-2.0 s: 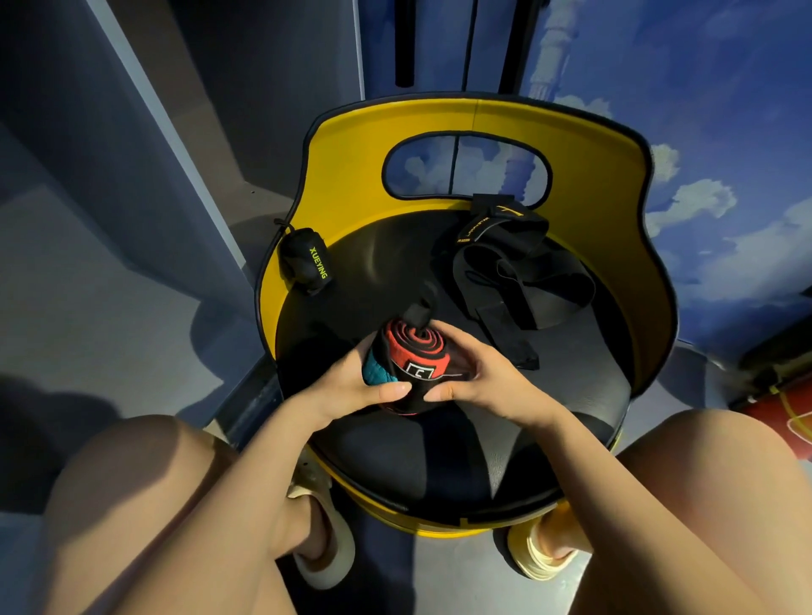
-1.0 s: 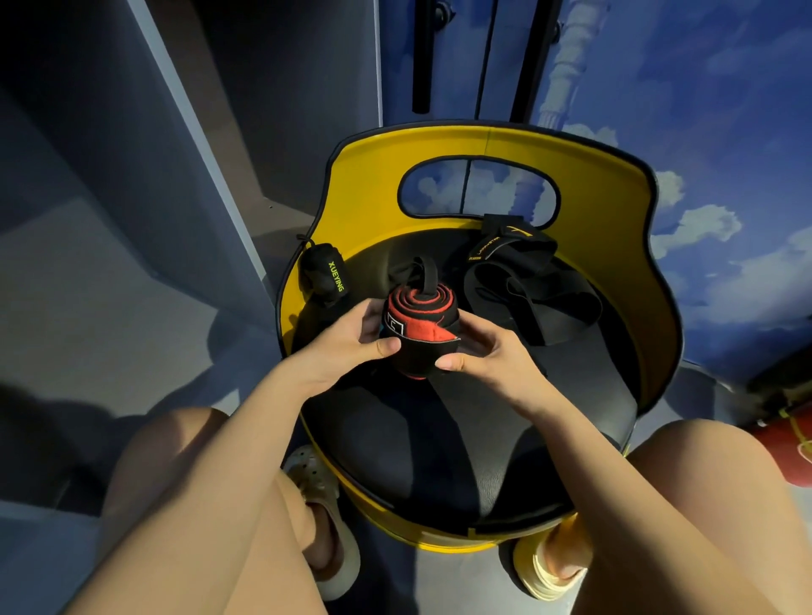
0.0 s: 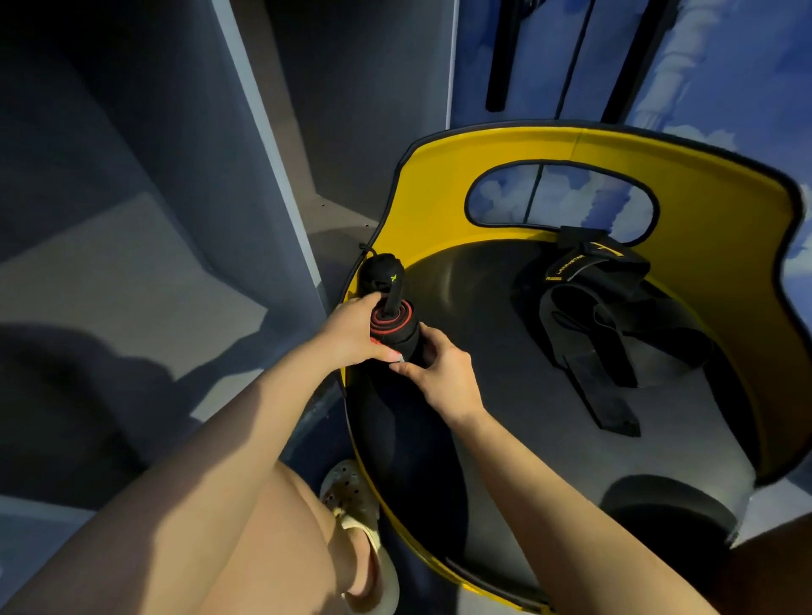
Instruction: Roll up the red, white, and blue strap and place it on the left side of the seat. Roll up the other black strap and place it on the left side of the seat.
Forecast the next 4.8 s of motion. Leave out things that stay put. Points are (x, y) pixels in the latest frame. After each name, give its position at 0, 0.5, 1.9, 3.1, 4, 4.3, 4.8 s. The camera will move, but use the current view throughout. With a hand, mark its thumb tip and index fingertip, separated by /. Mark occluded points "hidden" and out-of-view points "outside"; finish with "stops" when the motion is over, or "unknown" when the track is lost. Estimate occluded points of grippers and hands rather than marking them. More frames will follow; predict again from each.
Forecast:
rolled red, white, blue and black strap: (395, 330) (385, 318) (371, 320) stops
black strap with yellow lettering: (613, 349) (613, 349) (610, 332) (588, 379) (562, 406) (557, 402) (556, 400)
black strap with yellow lettering: (594, 261) (594, 261) (594, 261) (594, 261) (594, 261) (594, 261) (592, 289)
left hand: (403, 360)/(388, 297) (381, 346)/(367, 279) (553, 332)/(551, 325) (582, 312)/(572, 311) (577, 355)/(574, 338) (592, 325)/(572, 329) (581, 357)/(554, 343)
right hand: (393, 366)/(415, 321) (374, 352)/(399, 319) (616, 351)/(614, 348) (554, 422)/(566, 425) (611, 324)/(628, 334) (595, 323)/(606, 331) (591, 324)/(591, 324)

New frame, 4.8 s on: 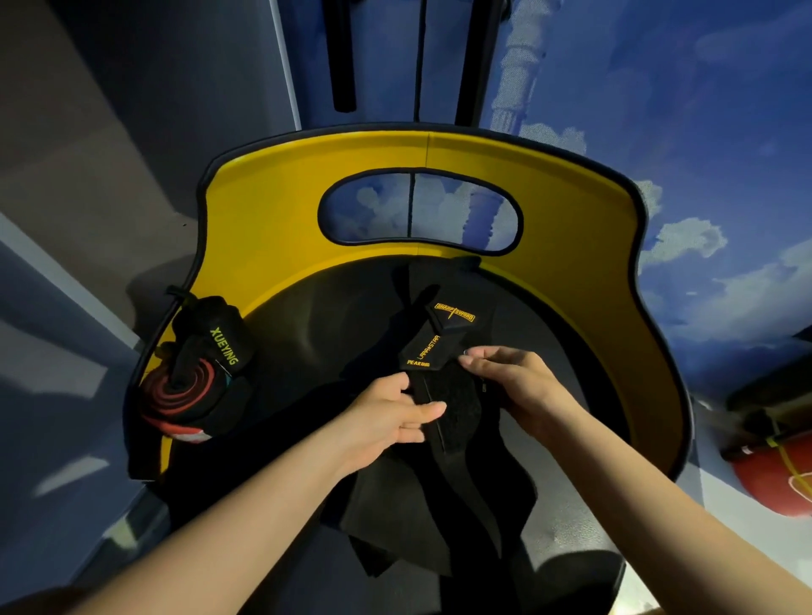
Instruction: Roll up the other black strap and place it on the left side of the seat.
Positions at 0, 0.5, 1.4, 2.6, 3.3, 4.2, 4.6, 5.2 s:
black strap with yellow lettering: (425, 463) (414, 466) (407, 459) (429, 417) (422, 367) (408, 404) (424, 360) (422, 335)
black strap with yellow lettering: (450, 323) (447, 332) (481, 326) (523, 332) stops
left hand: (447, 407)/(427, 383) (439, 410)/(434, 398) (410, 414)/(416, 396) (430, 404)/(449, 370) (371, 315)/(382, 338) (386, 307)/(404, 327) (370, 318)/(370, 318) (448, 370)/(405, 295)
right hand: (456, 363)/(458, 360) (454, 380)/(422, 364) (489, 353)/(467, 333) (440, 347)/(407, 385) (431, 334)/(426, 302) (400, 379)/(414, 399) (425, 332)/(454, 366) (433, 303)/(402, 308)

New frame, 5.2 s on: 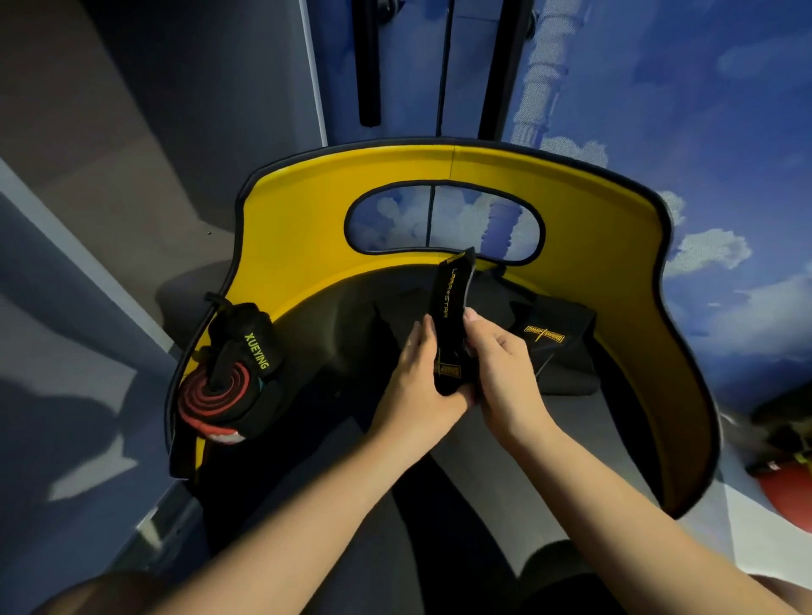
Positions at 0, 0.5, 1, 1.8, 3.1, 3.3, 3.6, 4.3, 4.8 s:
black strap with yellow lettering: (450, 342) (450, 394) (409, 370) (377, 380) (401, 361) (409, 388) (417, 478) (421, 540) (437, 486)
left hand: (477, 378)/(434, 303) (445, 345)/(435, 297) (394, 289)/(405, 258) (378, 319)/(371, 295) (410, 351)/(415, 346) (404, 369)/(420, 352) (424, 411)/(445, 404) (421, 454)/(434, 397) (442, 488)/(442, 408)
right hand: (462, 311)/(432, 316) (452, 321)/(436, 294) (422, 347)/(415, 315) (403, 326)/(420, 350) (425, 335)/(440, 345) (429, 347)/(439, 359) (427, 399)/(434, 399) (438, 483)/(439, 447) (522, 394)/(518, 395)

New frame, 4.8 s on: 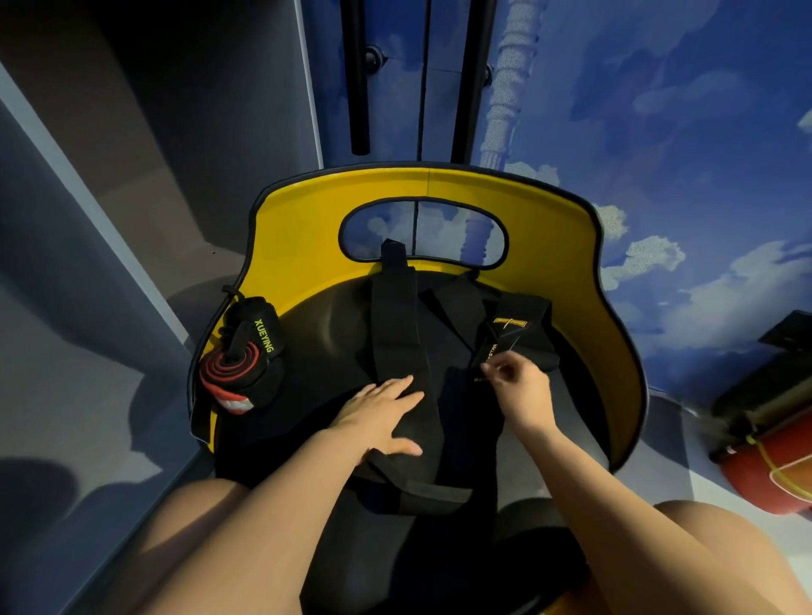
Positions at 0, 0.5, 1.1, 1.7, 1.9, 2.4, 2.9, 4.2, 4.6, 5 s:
black strap with yellow lettering: (405, 380) (400, 359) (396, 461) stops
black strap with yellow lettering: (509, 332) (499, 331) (469, 343) (452, 323) (436, 320) (411, 312) (416, 324) (420, 330) (405, 361) (405, 388)
left hand: (422, 444)/(423, 381) (432, 387)/(440, 360) (459, 382)/(449, 344) (445, 329)/(443, 339) (428, 297)/(429, 301) (398, 288)/(389, 286) (385, 282)/(371, 273) (379, 301)/(375, 307) (379, 336)/(369, 340) (383, 408)/(369, 395)
right hand: (488, 366)/(485, 367) (484, 348)/(475, 338) (472, 319)/(470, 322) (473, 280)/(462, 289) (434, 285)/(440, 290) (405, 266)/(414, 269) (412, 288)/(425, 293) (437, 336)/(440, 338) (404, 372)/(417, 376) (424, 462)/(432, 416)

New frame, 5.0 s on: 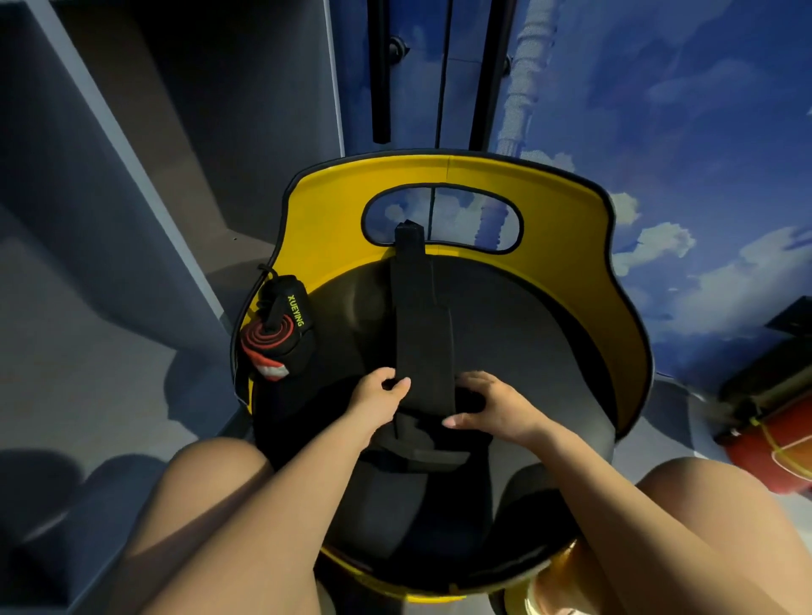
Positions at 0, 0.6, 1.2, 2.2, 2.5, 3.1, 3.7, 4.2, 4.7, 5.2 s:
black strap with yellow lettering: (416, 450) (407, 386) (413, 402) (421, 409) (424, 426) (423, 421) (423, 434) stops
black strap with yellow lettering: (425, 361) (441, 382) (420, 410) (428, 425) (429, 450) (428, 435) (429, 445) (434, 453) stops
left hand: (407, 376)/(393, 367) (410, 492)/(404, 437) (409, 492)/(393, 476) (438, 512)/(441, 484) (423, 500)/(429, 485) (438, 476)/(429, 464) (434, 481)/(426, 467) (427, 464)/(417, 473) (434, 478)/(428, 444) (433, 467)/(422, 439)
right hand: (445, 424)/(451, 386) (473, 382)/(474, 404) (448, 434)/(459, 443) (450, 472)/(461, 449) (452, 503)/(447, 483) (445, 464)/(451, 468) (447, 492)/(446, 464) (447, 476)/(450, 466) (443, 460)/(449, 452) (443, 457)/(443, 438)

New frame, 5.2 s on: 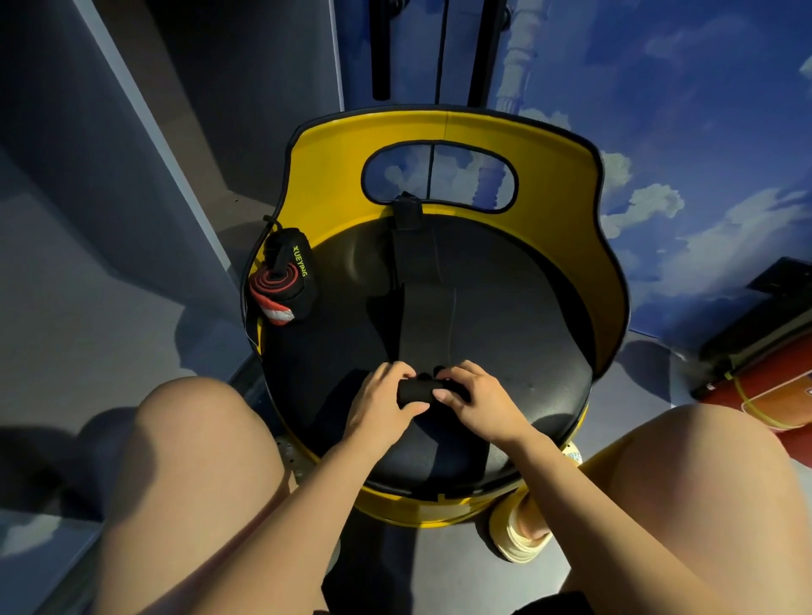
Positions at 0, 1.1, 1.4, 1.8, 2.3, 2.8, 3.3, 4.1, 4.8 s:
black strap with yellow lettering: (421, 391) (424, 403) (427, 402) (430, 401) (422, 395) (420, 389) (427, 387) (418, 374) (410, 360)
black strap with yellow lettering: (426, 384) (428, 394) (431, 394) (432, 392) (426, 375) (426, 373) (428, 380) (420, 368) (412, 352)
left hand: (425, 397)/(416, 374) (426, 418)/(428, 382) (424, 408)/(427, 382) (435, 419)/(437, 384) (430, 405)/(431, 381) (429, 393)/(426, 375) (426, 367)/(425, 368) (422, 385)/(414, 351) (417, 368)/(401, 333)
right hand: (435, 388)/(435, 374) (431, 397)/(433, 382) (432, 424)/(431, 385) (432, 410)/(429, 396) (432, 335)/(434, 338) (432, 342)/(452, 335) (431, 412)/(429, 370) (427, 390)/(425, 355) (433, 347)/(435, 342)

